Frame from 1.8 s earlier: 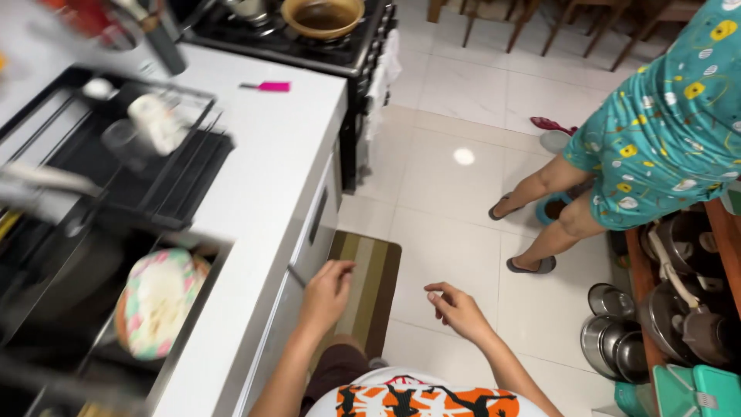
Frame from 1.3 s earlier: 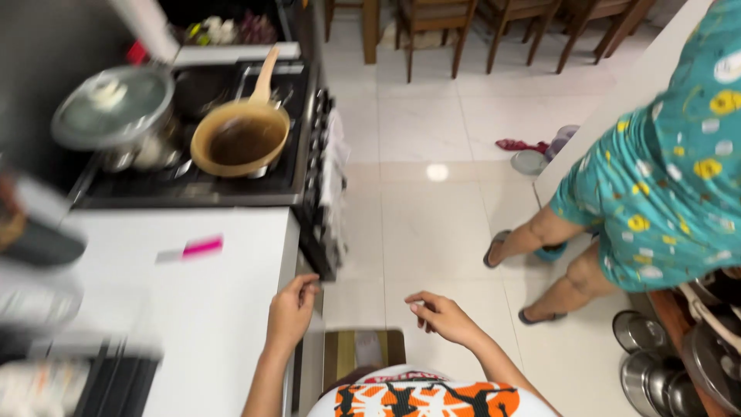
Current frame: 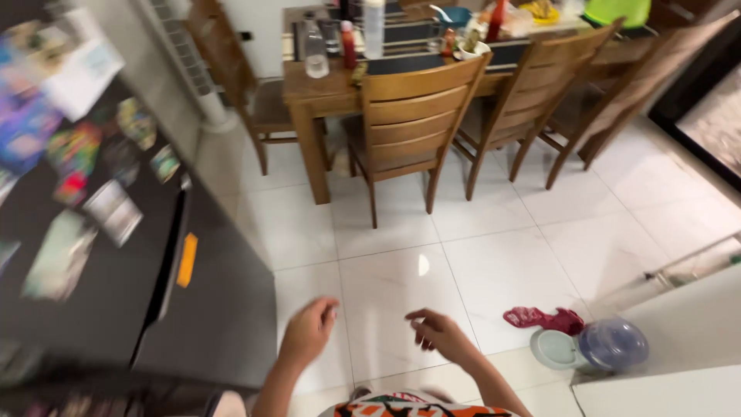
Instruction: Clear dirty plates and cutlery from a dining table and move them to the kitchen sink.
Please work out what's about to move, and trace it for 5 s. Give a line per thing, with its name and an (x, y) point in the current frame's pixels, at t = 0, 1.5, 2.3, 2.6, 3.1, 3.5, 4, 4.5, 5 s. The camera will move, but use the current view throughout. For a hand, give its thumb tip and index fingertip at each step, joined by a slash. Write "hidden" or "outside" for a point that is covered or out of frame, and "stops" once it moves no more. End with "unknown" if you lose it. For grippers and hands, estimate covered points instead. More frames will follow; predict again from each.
left hand: (334, 311)/(335, 303) (494, 5)/(498, 5) (559, 13)/(557, 11) (557, 16)/(554, 14) (517, 16)/(512, 11) (474, 23)/(468, 20) (449, 38)/(444, 36) (452, 38)/(447, 34) (465, 50)/(457, 52)
right hand: (414, 327)/(406, 326) (526, 54)/(520, 57) (572, 1)/(568, 1) (562, 9)/(557, 9) (550, 17)/(545, 19) (522, 0)/(517, 1) (504, 16)/(501, 17) (513, 14)/(510, 16) (485, 44)/(481, 46)

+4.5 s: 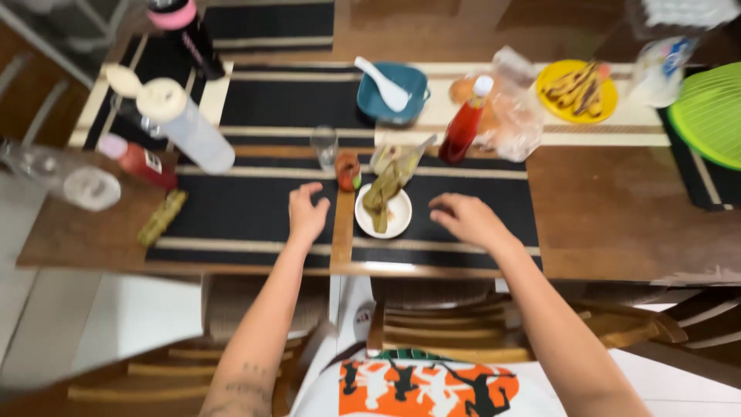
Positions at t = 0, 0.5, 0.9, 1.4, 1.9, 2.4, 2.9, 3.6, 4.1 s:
small white bowl: (383, 212) (378, 206) (387, 228) (398, 211) (415, 147) (404, 97) (407, 95) (415, 202) (422, 229)
green banana leaf wrapper: (382, 195) (382, 195) (390, 212) (403, 208) (416, 150) (405, 100) (409, 98) (418, 202) (424, 227)
teal serving bowl: (391, 93) (391, 93) (391, 93) (391, 93) (391, 93) (382, 85) (382, 59) (405, 211) (427, 229)
white rice paddle: (386, 87) (386, 87) (386, 87) (386, 87) (386, 87) (372, 76) (376, 53) (400, 159) (431, 172)
left hand: (325, 200)/(318, 186) (358, 212)/(352, 200) (367, 231)/(369, 213) (378, 221)/(374, 200) (372, 144)/(379, 143) (369, 107)/(348, 113) (357, 88)/(341, 84) (370, 224)/(365, 193) (387, 248)/(381, 206)
right hand: (432, 218)/(432, 208) (399, 209)/(401, 197) (397, 208)/(399, 174) (411, 206)/(413, 195) (429, 150)/(429, 140) (416, 109)/(423, 98) (421, 106)/(427, 94) (433, 198)/(430, 181) (437, 223)/(437, 201)

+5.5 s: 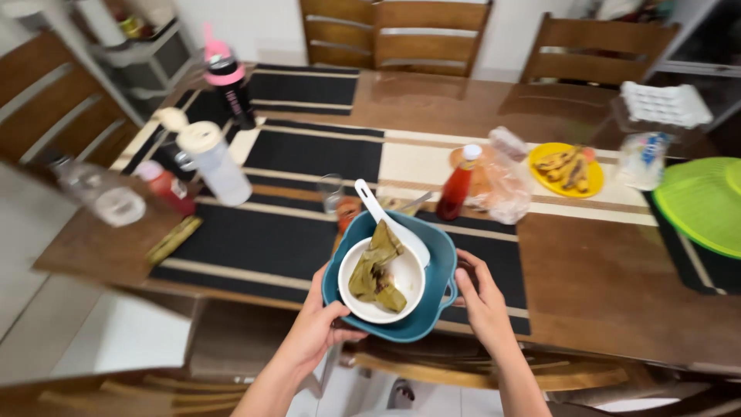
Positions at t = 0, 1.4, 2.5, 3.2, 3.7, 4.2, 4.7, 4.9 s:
small white bowl: (381, 279) (169, 289) (41, 302) (40, 262) (38, 225) (30, 203) (49, 216) (50, 215)
green banana leaf wrapper: (376, 269) (162, 281) (40, 293) (42, 253) (43, 217) (37, 193) (57, 208) (59, 207)
teal serving bowl: (391, 276) (149, 285) (11, 299) (10, 256) (9, 215) (2, 189) (19, 201) (21, 201)
white rice paddle: (388, 220) (138, 236) (23, 243) (30, 205) (29, 173) (25, 151) (47, 168) (48, 169)
clear drinking glass: (176, 158) (176, 158) (176, 158) (176, 158) (176, 158) (176, 158) (170, 152) (144, 165)
left hand: (346, 307)/(338, 262) (84, 320)/(94, 292) outside outside/(2, 214) outside (130, 157)/(135, 132) (157, 161)/(157, 137) (126, 169)/(134, 145)
right hand: (458, 274)/(456, 255) (191, 293)/(223, 271) (27, 323)/(91, 317) (19, 284)/(81, 280) outside/(55, 249) outside/(55, 223) (17, 233)/(71, 241) (20, 234)/(72, 241)

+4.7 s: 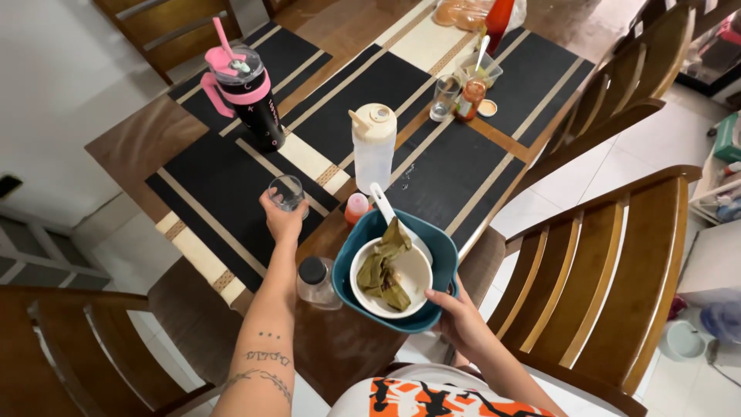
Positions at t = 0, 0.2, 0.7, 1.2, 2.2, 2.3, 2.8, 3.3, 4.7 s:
small white bowl: (390, 277) (393, 272) (448, 262) outside outside outside hidden hidden hidden
green banana leaf wrapper: (383, 266) (387, 260) (446, 250) outside outside outside hidden hidden hidden
teal serving bowl: (396, 270) (399, 265) (455, 256) outside outside outside hidden hidden hidden
white rice paddle: (388, 213) (394, 209) (475, 203) outside hidden hidden hidden hidden hidden
clear drinking glass: (286, 195) (299, 217) (230, 255) (660, 367) outside outside outside hidden hidden
left hand: (307, 200)/(271, 188) (315, 223)/(284, 202) (284, 281)/(225, 236) outside outside unknown
right hand: (428, 290)/(433, 265) (432, 285)/(437, 261) (499, 291)/(501, 259) outside outside unknown

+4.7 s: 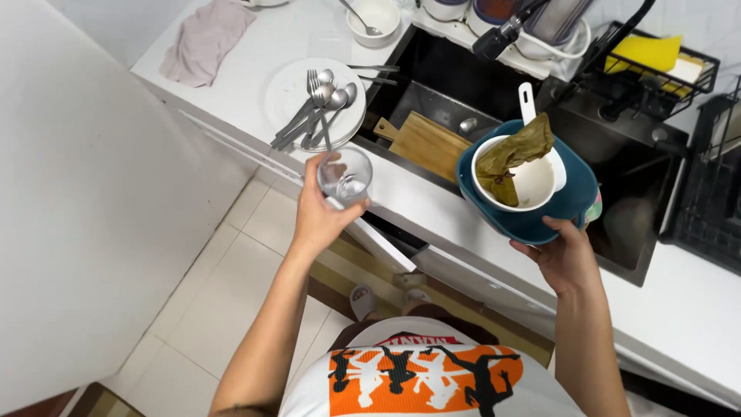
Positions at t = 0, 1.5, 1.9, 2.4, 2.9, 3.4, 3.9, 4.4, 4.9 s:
small white bowl: (513, 174) (332, 32) (272, 10) (266, 24) (270, 27) (270, 27) hidden hidden hidden
green banana leaf wrapper: (512, 158) (328, 20) outside (259, 14) (265, 17) (265, 17) hidden hidden hidden
teal serving bowl: (529, 183) (343, 35) (281, 11) (275, 21) (278, 27) (278, 27) hidden hidden hidden
white rice paddle: (531, 117) outside outside outside (299, 2) (299, 2) hidden hidden hidden
clear drinking glass: (345, 177) (257, 48) (239, 61) (251, 80) (251, 79) (251, 79) hidden hidden hidden
left hand: (369, 202)/(335, 155) (268, 35)/outside (235, 37)/(196, 15) (239, 53)/(209, 33) (236, 50)/(188, 20) (389, 107)/(394, 104) outside outside outside
right hand: (549, 219)/(547, 203) (363, 48)/(379, 30) (296, 23)/(310, 7) (290, 25)/(312, 15) (309, 26)/(325, 14) (458, 178)/(455, 175) outside outside outside

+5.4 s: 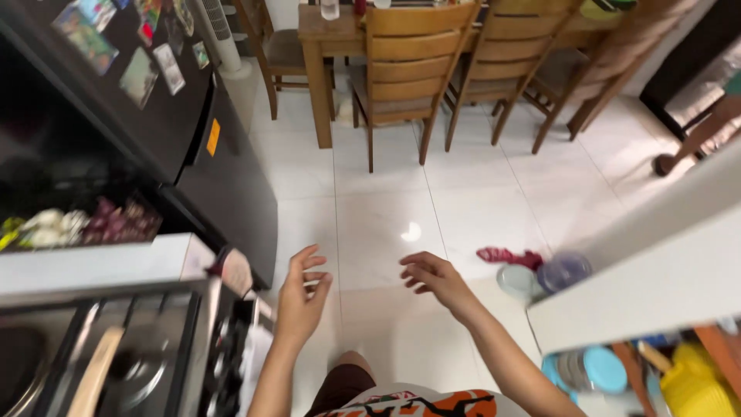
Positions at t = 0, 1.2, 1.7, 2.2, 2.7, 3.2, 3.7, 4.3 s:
white jar lid: hidden (465, 11) (465, 11) (465, 11) (468, 1) outside outside outside
left hand: (330, 279)/(318, 248) outside outside (474, 10)/(472, 1) (471, 2)/outside outside outside outside
right hand: (411, 268)/(403, 264) (469, 8)/(464, 14) outside outside outside outside outside outside

